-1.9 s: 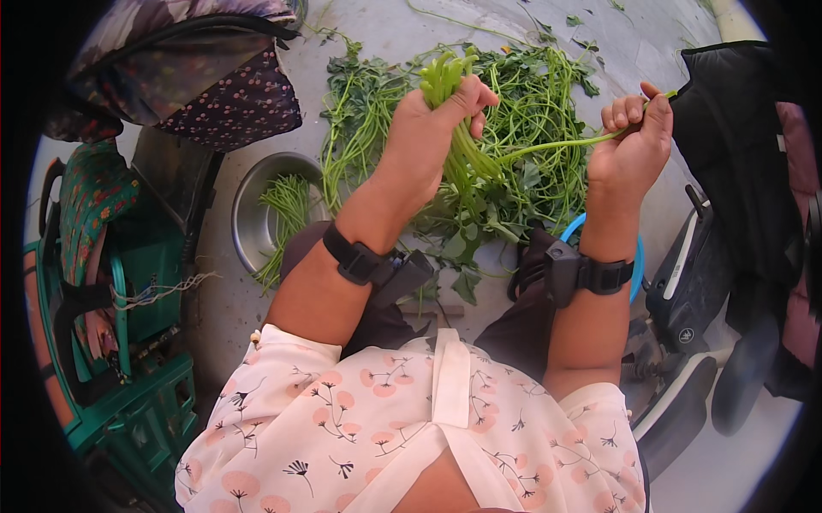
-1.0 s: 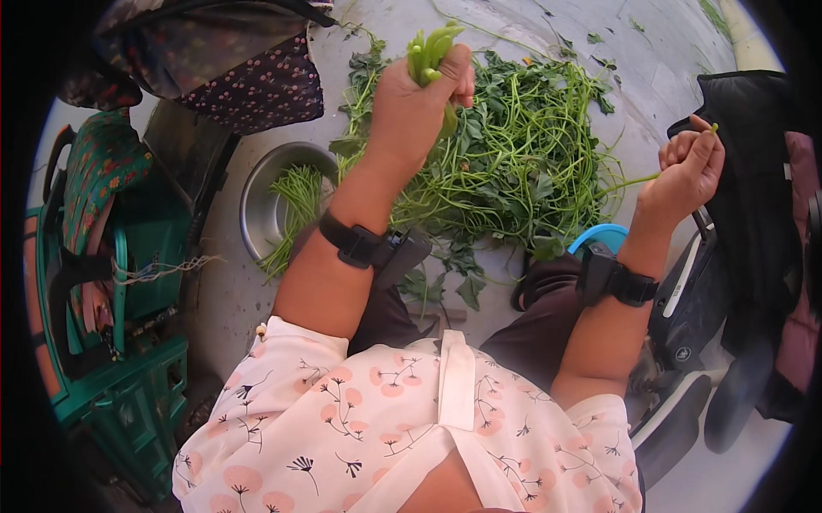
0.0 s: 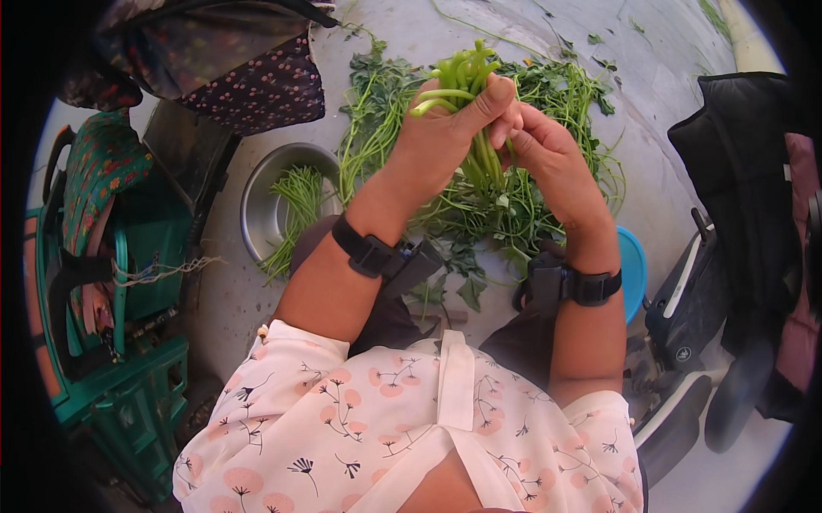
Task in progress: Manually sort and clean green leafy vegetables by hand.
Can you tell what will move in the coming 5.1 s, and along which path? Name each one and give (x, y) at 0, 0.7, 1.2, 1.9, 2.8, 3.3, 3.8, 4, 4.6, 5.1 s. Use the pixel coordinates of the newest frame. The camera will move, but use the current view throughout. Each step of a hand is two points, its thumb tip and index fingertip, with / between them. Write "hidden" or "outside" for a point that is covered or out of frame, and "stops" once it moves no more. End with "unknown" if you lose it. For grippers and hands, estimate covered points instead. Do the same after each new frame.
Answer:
bunch of green leafy stems: (478, 128) (480, 137) (469, 121) (470, 124) (462, 125) (455, 126) (468, 128) stops
left hand: (508, 73)/(503, 112) (517, 117)/(507, 133) (495, 78)/(496, 108) (494, 72)/(501, 104) (489, 65)/(488, 82) (459, 50)/(473, 69) (484, 60)/(501, 79) (498, 73)/(511, 92) (498, 72)/(492, 105) (484, 61)/(476, 93)
right hand: (513, 115)/(489, 109) (513, 111)/(500, 109) (524, 99)/(514, 87) (532, 101)/(523, 97) (485, 150)/(496, 133) (482, 132)/(476, 123) (482, 130)/(477, 128) (492, 122)/(490, 116) (498, 121)/(488, 111) (497, 124)/(484, 126)

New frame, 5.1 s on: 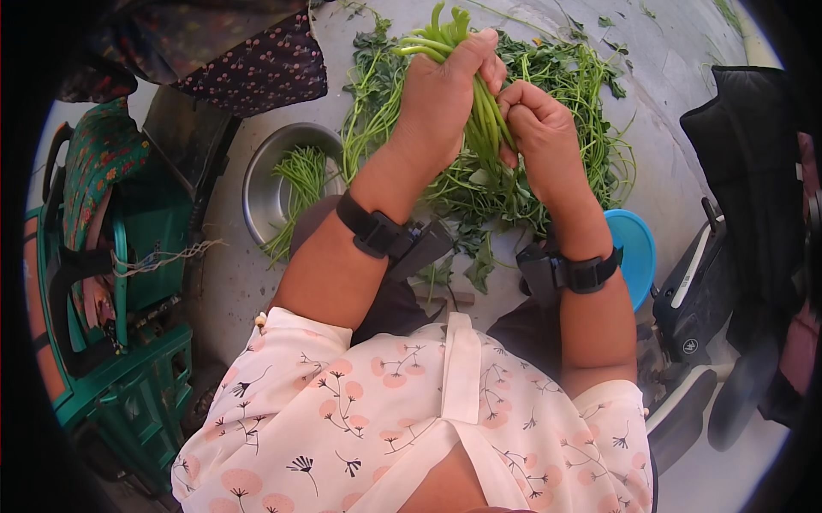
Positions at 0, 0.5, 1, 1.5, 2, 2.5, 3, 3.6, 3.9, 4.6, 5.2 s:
bunch of green leafy stems: (480, 105) (410, 80) (391, 103) (379, 111) (393, 254) (366, 337) (369, 345) (387, 317) (372, 304) (417, 333) (390, 369)
left hand: (495, 31)/(486, 65) (402, 4)/(419, 29) (362, 17)/(379, 29) (345, 29)/(369, 38) (323, 164)/(388, 151) (303, 274)/(361, 267) (253, 283)/(311, 287) (248, 236)/(287, 274) (255, 233)/(300, 238) (404, 286)/(435, 257) (403, 347)/(431, 329)
right hand: (508, 99)/(494, 100) (524, 117)/(511, 134) (591, 159)/(583, 170) (610, 166)/(600, 174) (480, 300)/(487, 266) (506, 344)/(516, 334) (500, 339)/(488, 322) (586, 320)/(576, 307) (684, 307)/(684, 294) (541, 347)/(535, 324) (445, 343)/(447, 326)

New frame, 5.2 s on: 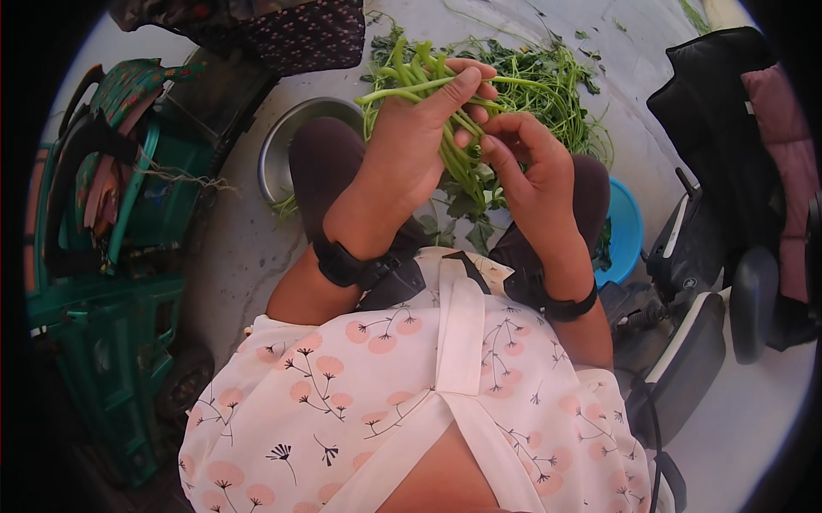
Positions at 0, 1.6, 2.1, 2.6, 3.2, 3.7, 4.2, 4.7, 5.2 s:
bunch of green leafy stems: (452, 126) (428, 107) (460, 113) (452, 130) (472, 136) (440, 125) (440, 121) (450, 126) (468, 137)
left hand: (475, 65)/(489, 66) (399, 33)/(421, 29) (461, 46)/(476, 39) (464, 59)/(479, 54) (515, 85)/(529, 90) (447, 51)/(461, 61) (414, 47)/(429, 55) (433, 46)/(448, 55) (456, 53)/(471, 58)
right hand: (488, 134)/(489, 120) (652, 176)/(648, 169) (527, 141)/(515, 116) (492, 117)/(487, 113) (559, 91)/(549, 94) (528, 121)/(520, 119) (533, 153)/(527, 148) (637, 150)/(628, 135) (576, 135)/(559, 117)

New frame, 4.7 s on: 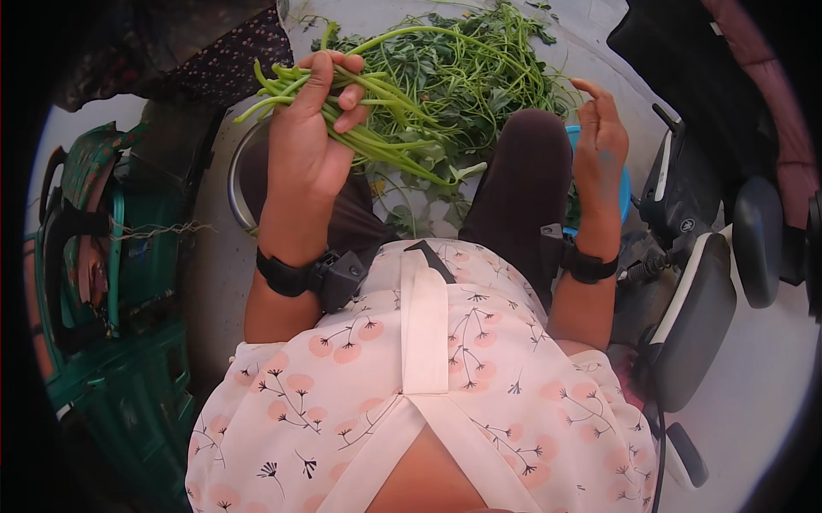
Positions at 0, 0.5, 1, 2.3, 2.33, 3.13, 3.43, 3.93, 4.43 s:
bunch of green leafy stems: (360, 126) (383, 131) (374, 137) (313, 133) (308, 132) (296, 122) (331, 116) (345, 102) (354, 114)
left hand: (317, 51)/(337, 53) (345, 48)/(362, 47) (351, 54)/(369, 56) (277, 60)/(292, 63) (270, 60)/(286, 63) (231, 65)/(252, 67) (261, 52)/(282, 55) (281, 44)/(303, 49) (309, 43)/(331, 51)
right hand: (594, 95)/(579, 80) (504, 95)/(480, 80) (407, 113)/(405, 89) (452, 131)/(456, 120) (464, 126)/(467, 115) (566, 124)/(555, 120) (602, 112)/(591, 107) (589, 101)/(581, 90) (433, 126)/(431, 111)

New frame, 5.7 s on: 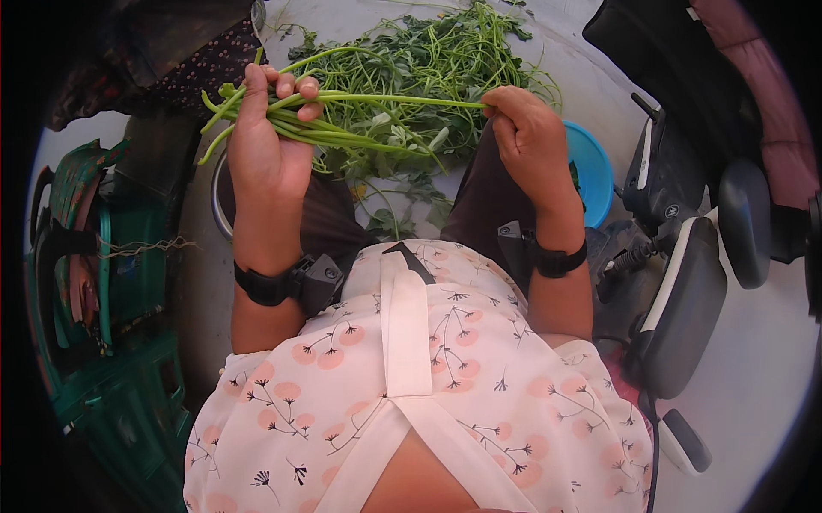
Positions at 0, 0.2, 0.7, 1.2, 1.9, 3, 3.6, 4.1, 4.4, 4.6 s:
bunch of green leafy stems: (315, 123) (315, 118) (313, 105) (313, 117) (289, 129) (283, 114) (317, 112) (315, 106) (305, 118) (302, 124)
left hand: (247, 64)/(273, 72) (238, 62)/(261, 68) (236, 59)/(257, 62) (252, 65)/(279, 68) (245, 70)/(268, 76) (258, 53)/(274, 62) (263, 52)/(278, 60) (242, 61)/(258, 66) (238, 69)/(255, 72) (231, 73)/(249, 78)
right hand: (507, 104)/(498, 98) (542, 102)/(535, 101) (608, 108)/(600, 93) (396, 128)/(385, 109) (369, 141)/(372, 133) (494, 111)/(476, 90) (595, 68)/(586, 58) (455, 116)/(442, 93) (392, 136)/(385, 125) (409, 127)/(405, 120)

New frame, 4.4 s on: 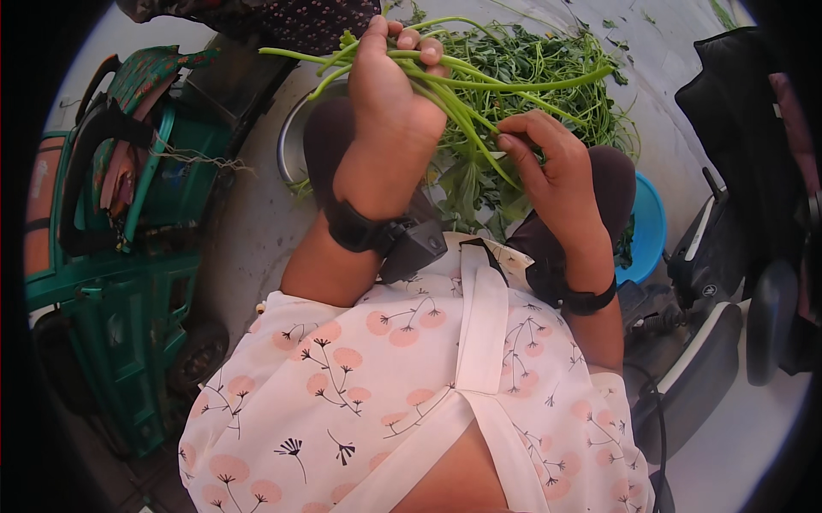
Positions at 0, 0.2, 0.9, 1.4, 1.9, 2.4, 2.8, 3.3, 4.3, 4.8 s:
bunch of green leafy stems: (434, 85) (430, 89) (414, 75) (434, 70) (430, 76) (425, 91) (423, 92) (429, 91) (429, 71) (414, 70)
left hand: (381, 13)/(400, 22) (373, 14)/(393, 24) (346, 2)/(362, 12) outside/(381, 3) outside/(379, 4) (367, 8)/(385, 17) (366, 11)/(383, 19) (362, 3)/(377, 12) outside/(369, 3) outside/(343, 6)
right hand: (512, 133)/(509, 120) (531, 131)/(528, 123) (643, 134)/(631, 120) (629, 142)/(623, 126) (541, 134)/(532, 127) (484, 145)/(482, 137) (462, 165)/(448, 147) (494, 144)/(482, 134) (526, 165)/(513, 168) (543, 171)/(539, 161)

